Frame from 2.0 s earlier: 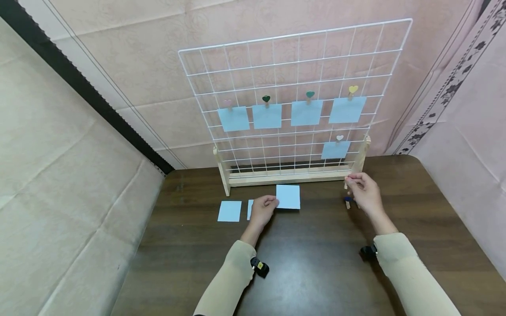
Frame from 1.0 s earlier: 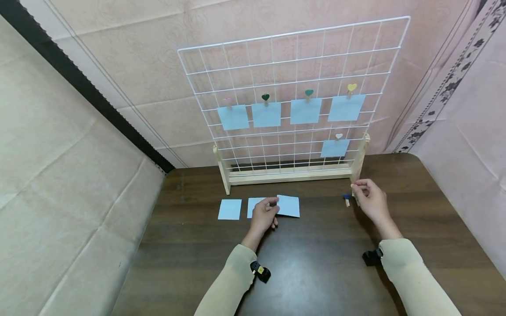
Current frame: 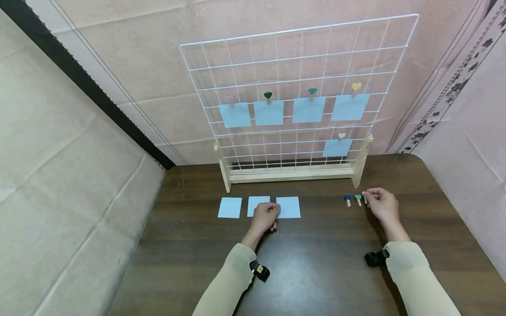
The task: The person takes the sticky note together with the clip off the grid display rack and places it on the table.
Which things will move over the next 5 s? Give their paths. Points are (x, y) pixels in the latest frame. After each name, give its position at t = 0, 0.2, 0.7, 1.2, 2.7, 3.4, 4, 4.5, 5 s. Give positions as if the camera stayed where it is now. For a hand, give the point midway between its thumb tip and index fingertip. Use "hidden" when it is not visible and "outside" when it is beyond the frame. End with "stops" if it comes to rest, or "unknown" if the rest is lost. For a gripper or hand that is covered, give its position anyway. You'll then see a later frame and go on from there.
left hand: (279, 206) (279, 207) (279, 208) (278, 206) (289, 195) (305, 182) (312, 171) (316, 161) (325, 153)
right hand: (363, 191) (363, 193) (363, 193) (365, 192) (350, 172) (347, 151) (347, 141) (343, 136) (340, 131)

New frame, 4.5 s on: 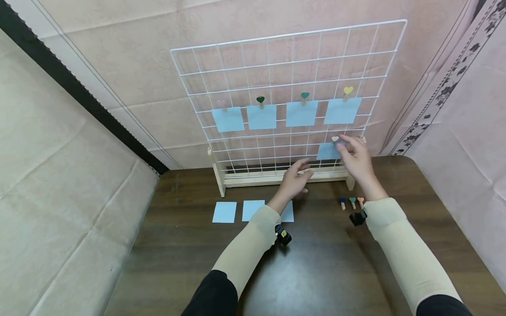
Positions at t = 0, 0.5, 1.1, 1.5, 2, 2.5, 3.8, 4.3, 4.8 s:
light blue sticky note: (330, 151) (330, 151) (331, 152) (331, 153) (331, 155) (327, 158) (322, 182) (318, 191) (316, 199)
white heart clip: (334, 140) (334, 139) (334, 140) (334, 141) (334, 141) (341, 143) (358, 170) (364, 180) (366, 190)
left hand: (310, 164) (319, 156) (321, 160) (320, 160) (319, 161) (313, 164) (309, 187) (306, 194) (304, 199)
right hand: (337, 139) (333, 134) (332, 136) (332, 137) (333, 137) (339, 136) (358, 162) (363, 174) (366, 185)

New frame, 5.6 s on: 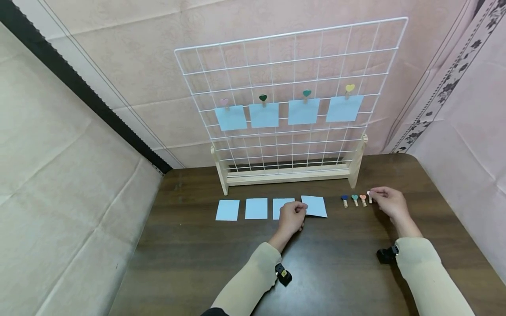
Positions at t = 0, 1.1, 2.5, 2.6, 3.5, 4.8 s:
left hand: (305, 208) (305, 209) (253, 200) (249, 199) (228, 181) (221, 148)
right hand: (368, 191) (371, 194) (312, 185) (304, 185) (260, 170) (232, 118)

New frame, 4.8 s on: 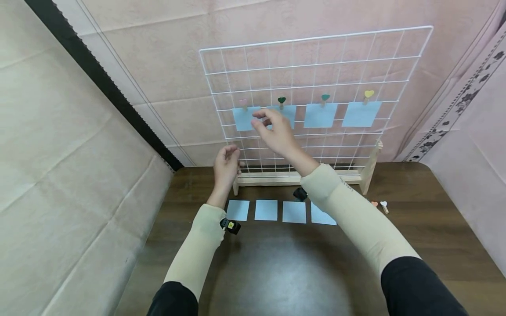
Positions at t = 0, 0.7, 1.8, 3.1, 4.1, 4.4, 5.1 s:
light blue sticky note: (246, 119) (246, 119) (245, 119) (242, 124) (245, 139) (248, 146) (248, 155)
pink heart clip: (244, 104) (244, 104) (242, 102) (245, 106) (263, 121) (270, 127) (278, 141)
left hand: (236, 148) (234, 134) (237, 127) (231, 134) (235, 149) (237, 153) (237, 163)
right hand: (250, 118) (244, 100) (239, 100) (243, 102) (260, 117) (266, 121) (276, 136)

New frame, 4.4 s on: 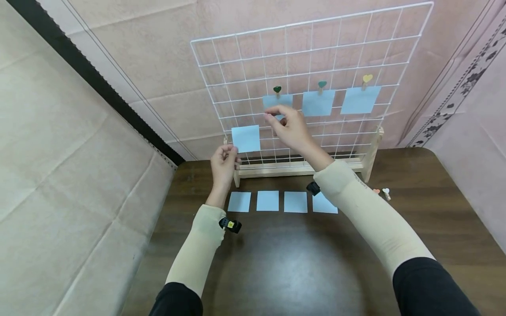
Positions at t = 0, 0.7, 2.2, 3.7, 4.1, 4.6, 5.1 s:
light blue sticky note: (246, 139) (246, 148) (245, 176) (240, 197) (239, 203) (236, 211) (234, 221)
pink heart clip: (266, 118) (275, 132) (317, 163) (343, 190) (350, 193) (358, 200) (359, 203)
left hand: (234, 147) (235, 157) (234, 183) (228, 204) (227, 210) (224, 217) (221, 225)
right hand: (262, 113) (272, 128) (315, 157) (343, 185) (350, 189) (357, 195) (357, 200)

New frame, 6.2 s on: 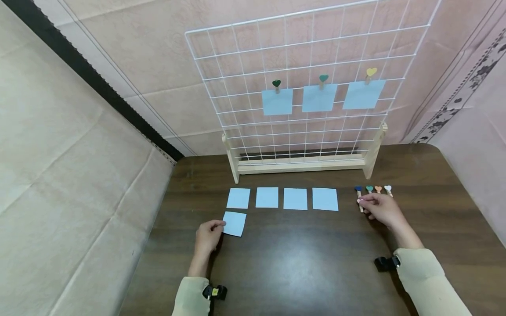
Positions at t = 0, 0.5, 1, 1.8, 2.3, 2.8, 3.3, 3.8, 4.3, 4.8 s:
left hand: (222, 225) (222, 225) (225, 223) (243, 193) (246, 180) (249, 163) (251, 152) (252, 146) (254, 135) (257, 124)
right hand: (357, 201) (360, 203) (357, 198) (327, 176) (316, 165) (313, 150) (310, 132) (306, 118) (293, 104) (285, 89)

